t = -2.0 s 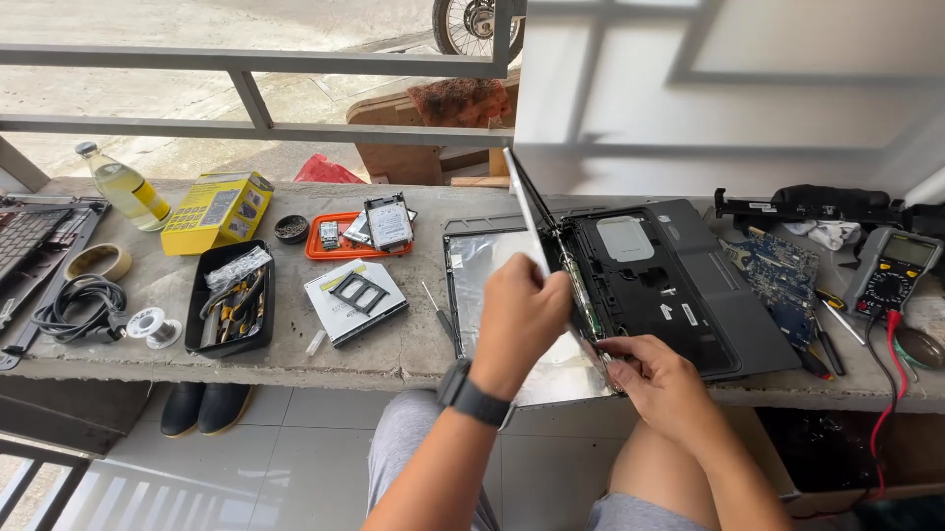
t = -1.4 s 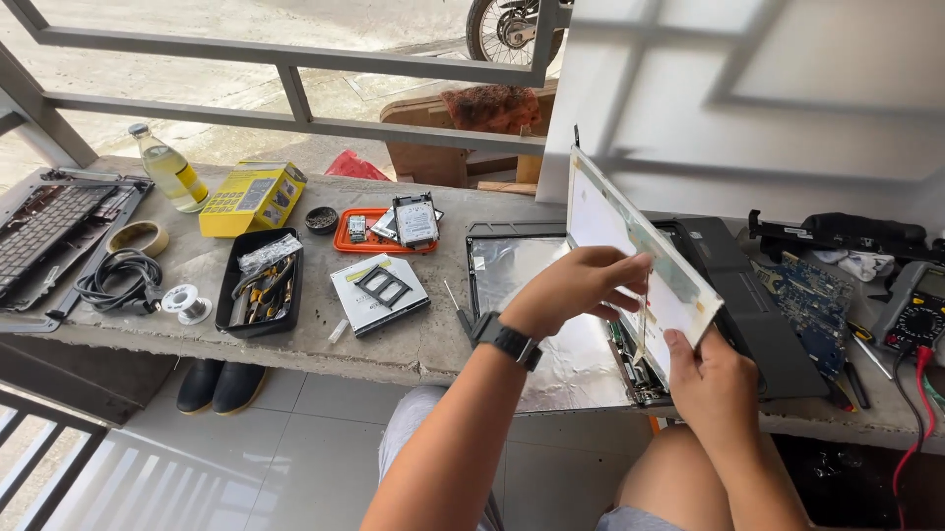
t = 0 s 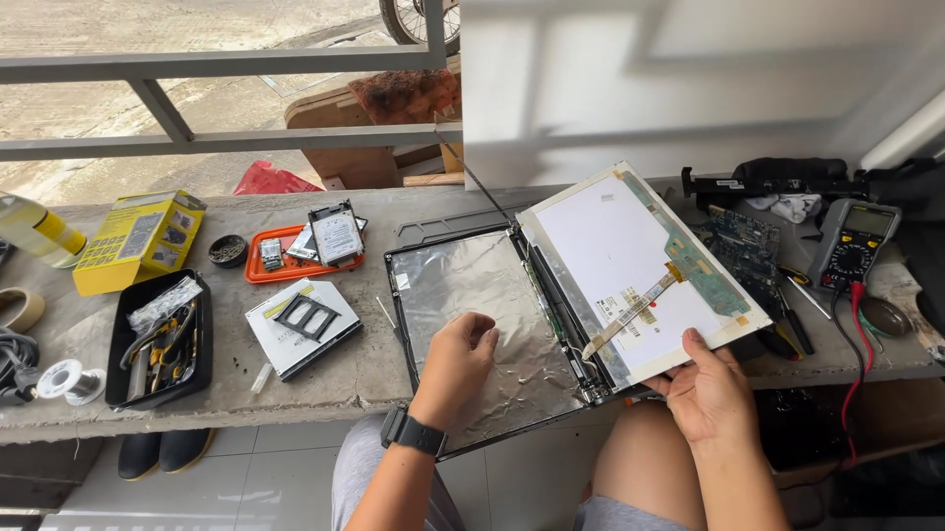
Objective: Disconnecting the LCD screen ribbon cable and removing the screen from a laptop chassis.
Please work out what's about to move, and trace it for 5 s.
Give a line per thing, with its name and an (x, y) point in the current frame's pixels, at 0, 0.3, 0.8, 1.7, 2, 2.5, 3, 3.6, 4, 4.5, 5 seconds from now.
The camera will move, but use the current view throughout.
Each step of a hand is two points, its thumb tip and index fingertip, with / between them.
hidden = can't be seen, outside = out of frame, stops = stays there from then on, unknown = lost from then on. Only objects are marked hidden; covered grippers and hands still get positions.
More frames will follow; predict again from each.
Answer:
white-backed LCD panel: (638, 277) (635, 285) (626, 293) (613, 288) stops
flat ribbon cable with gold connector: (631, 313) (631, 313) (631, 313) (654, 301) (651, 303) (645, 304) stops
left hand: (496, 332)/(496, 328) (497, 335)/(498, 330) (587, 325)/(591, 324) (640, 340)/(648, 321) (638, 342)/(647, 323) stops
right hand: (684, 335)/(686, 317) (681, 343)/(682, 329) (670, 387)/(685, 425) (688, 318)/(684, 308) (682, 328)/(686, 320) (703, 315)/(693, 313) (684, 328)/(683, 301) (687, 323)/(688, 323) (696, 320)/(695, 325) (679, 313)/(678, 308) (676, 317)/(678, 320)

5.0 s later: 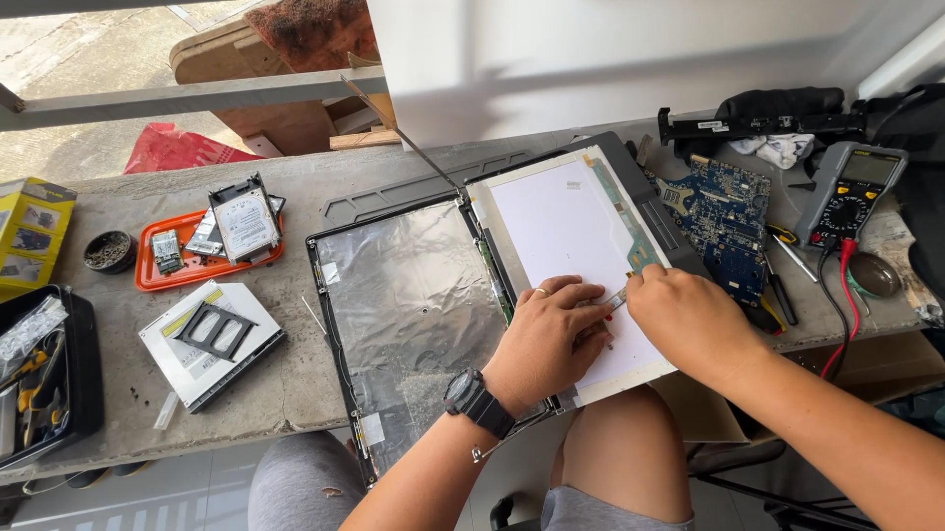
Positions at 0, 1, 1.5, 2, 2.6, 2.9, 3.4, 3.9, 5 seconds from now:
left hand: (600, 340)/(611, 314) (602, 337)/(612, 311) (609, 333)/(616, 313) (615, 329)/(619, 310) (619, 314)/(619, 302) (662, 273)/(672, 265) (656, 275)/(652, 284) (647, 275)/(641, 282) (630, 284)/(628, 286)
right hand: (650, 298)/(652, 302) (656, 295)/(653, 277) (671, 312)/(675, 313) (684, 302)/(685, 308) (678, 303)/(682, 307) (667, 315)/(668, 312) (668, 313)/(672, 313) (675, 314)/(674, 312) (666, 314)/(672, 289)

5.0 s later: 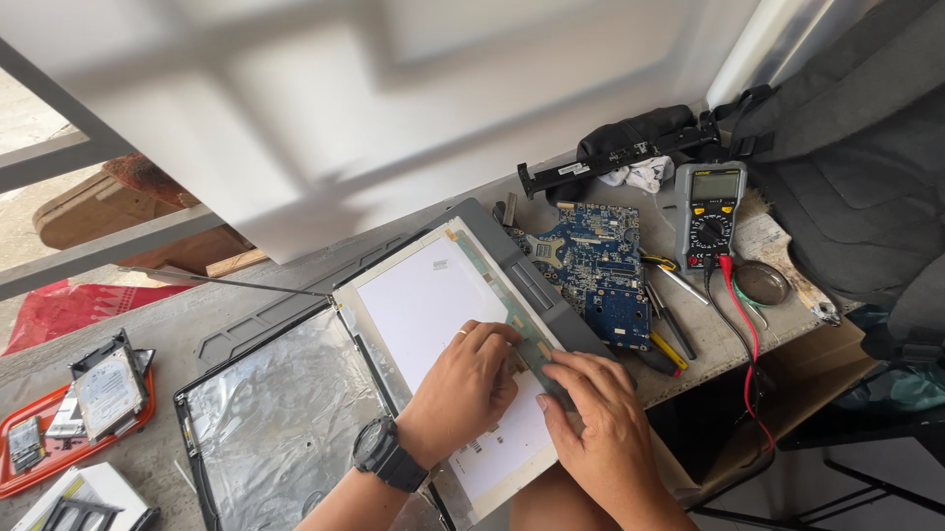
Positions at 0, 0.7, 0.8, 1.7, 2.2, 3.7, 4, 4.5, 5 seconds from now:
flat ribbon cable with gold connector: hidden hidden hidden (501, 374) (503, 380) (447, 436) (452, 426) (445, 435) (439, 444)
left hand: (503, 369)/(501, 372) (511, 365)/(519, 355) (511, 364)/(520, 354) (511, 372)/(515, 364) (516, 372)/(510, 378) (432, 425)/(418, 438) (435, 438)/(431, 446) (427, 446)/(423, 461) (419, 443)/(414, 448)
right hand: (542, 396)/(543, 367) (549, 393)/(538, 361) (547, 389)/(538, 357) (541, 376)/(539, 361) (544, 374)/(546, 367) (537, 384)/(542, 350) (547, 380)/(544, 350) (564, 349)/(559, 329) (622, 388)/(600, 366)

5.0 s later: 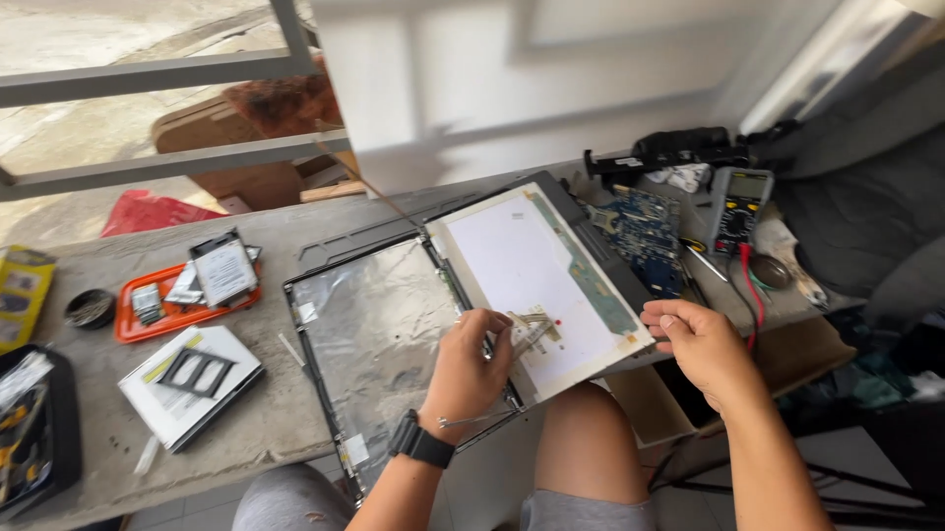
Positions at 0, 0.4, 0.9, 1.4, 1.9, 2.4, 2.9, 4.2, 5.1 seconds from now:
white-backed LCD panel: (536, 288) (536, 290) (537, 275) (534, 272) (539, 272) (541, 273) (526, 270) (544, 271) (679, 247)
flat ribbon cable with gold connector: (523, 338) (529, 338) (517, 331) (498, 308) (475, 338) (463, 346) (444, 361) (433, 340) (431, 353)
narrow inverter circuit board: (462, 306) (462, 306) (462, 306) (462, 306) (462, 306) (462, 306) (462, 306) (462, 306) (502, 278)
left hand: (506, 336)/(503, 338) (504, 334)/(499, 340) (492, 330)/(479, 322) (523, 312)/(517, 326) (474, 316)/(497, 339) (459, 337)/(481, 350) (508, 349)/(489, 356) (457, 356)/(451, 378) (475, 364)/(448, 401)
right hand: (665, 321)/(646, 306) (657, 326)/(655, 314) (605, 354)/(622, 286) (567, 345)/(574, 303) (582, 339)/(598, 295) (584, 339)/(604, 285) (557, 351)/(576, 304) (545, 367)/(565, 313) (685, 364)/(707, 293)

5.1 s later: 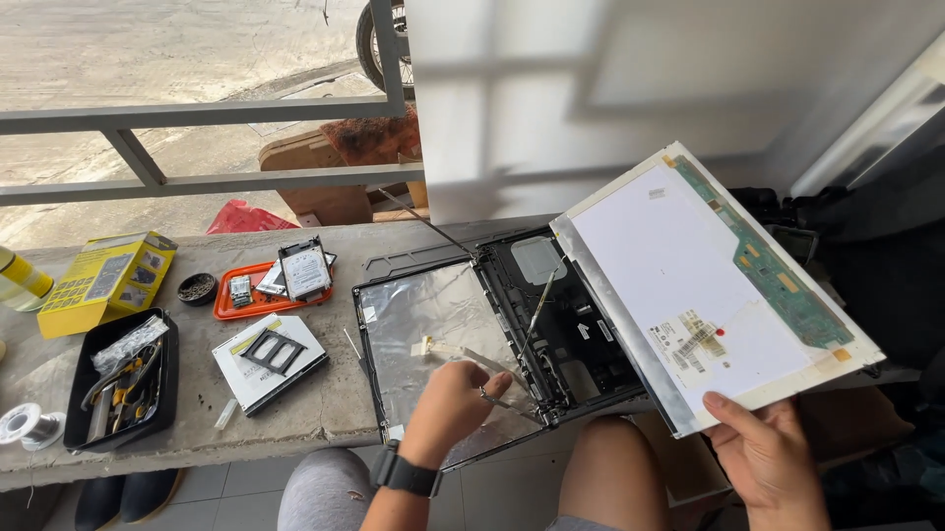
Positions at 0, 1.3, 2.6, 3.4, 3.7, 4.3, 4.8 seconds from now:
white-backed LCD panel: (709, 288) (686, 299) (632, 332) stops
flat ribbon cable with gold connector: (472, 358) (518, 334) stops
narrow inverter circuit board: (542, 304) (543, 315) (538, 330) (539, 325) stops
left hand: (510, 377)/(481, 406) (524, 371)/(535, 358) (548, 366)/(540, 363) (561, 357)/(545, 357) (563, 356)/(546, 354) (565, 346)/(550, 366) (559, 346)/(546, 365)
right hand: (709, 398)/(736, 334) (705, 400)/(723, 342) (677, 403)/(678, 433) (554, 383)/(573, 378) (569, 383)/(578, 378) (574, 375)/(574, 374) (561, 371)/(563, 381)

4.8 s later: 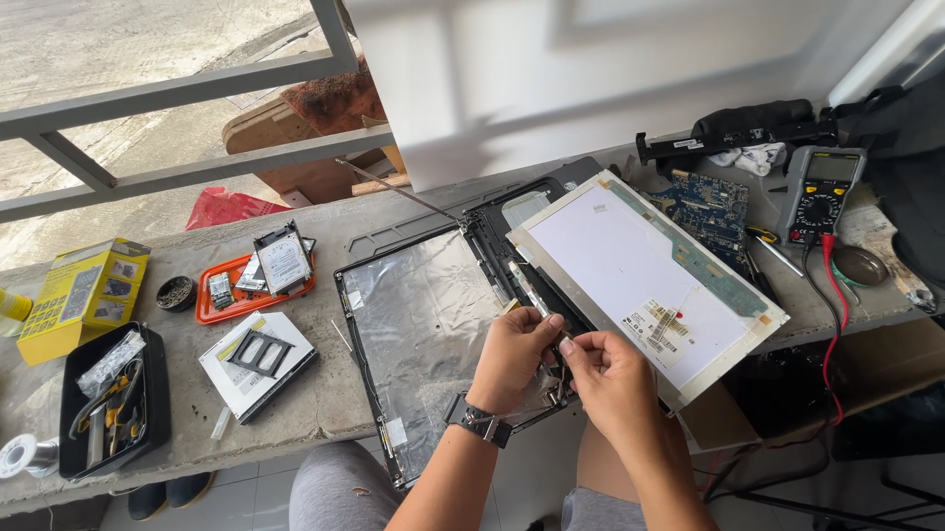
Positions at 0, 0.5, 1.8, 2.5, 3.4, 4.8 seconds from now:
left hand: (562, 317)/(548, 339) (561, 322)/(549, 346) (539, 329)/(539, 319) (527, 323)/(537, 316) (527, 321)/(543, 316) (497, 298)/(548, 314)
right hand: (565, 344)/(569, 354) (561, 350)/(576, 369) (568, 328)/(543, 291) (566, 339)/(534, 304) (564, 330)/(539, 304) (714, 352)/(712, 332)

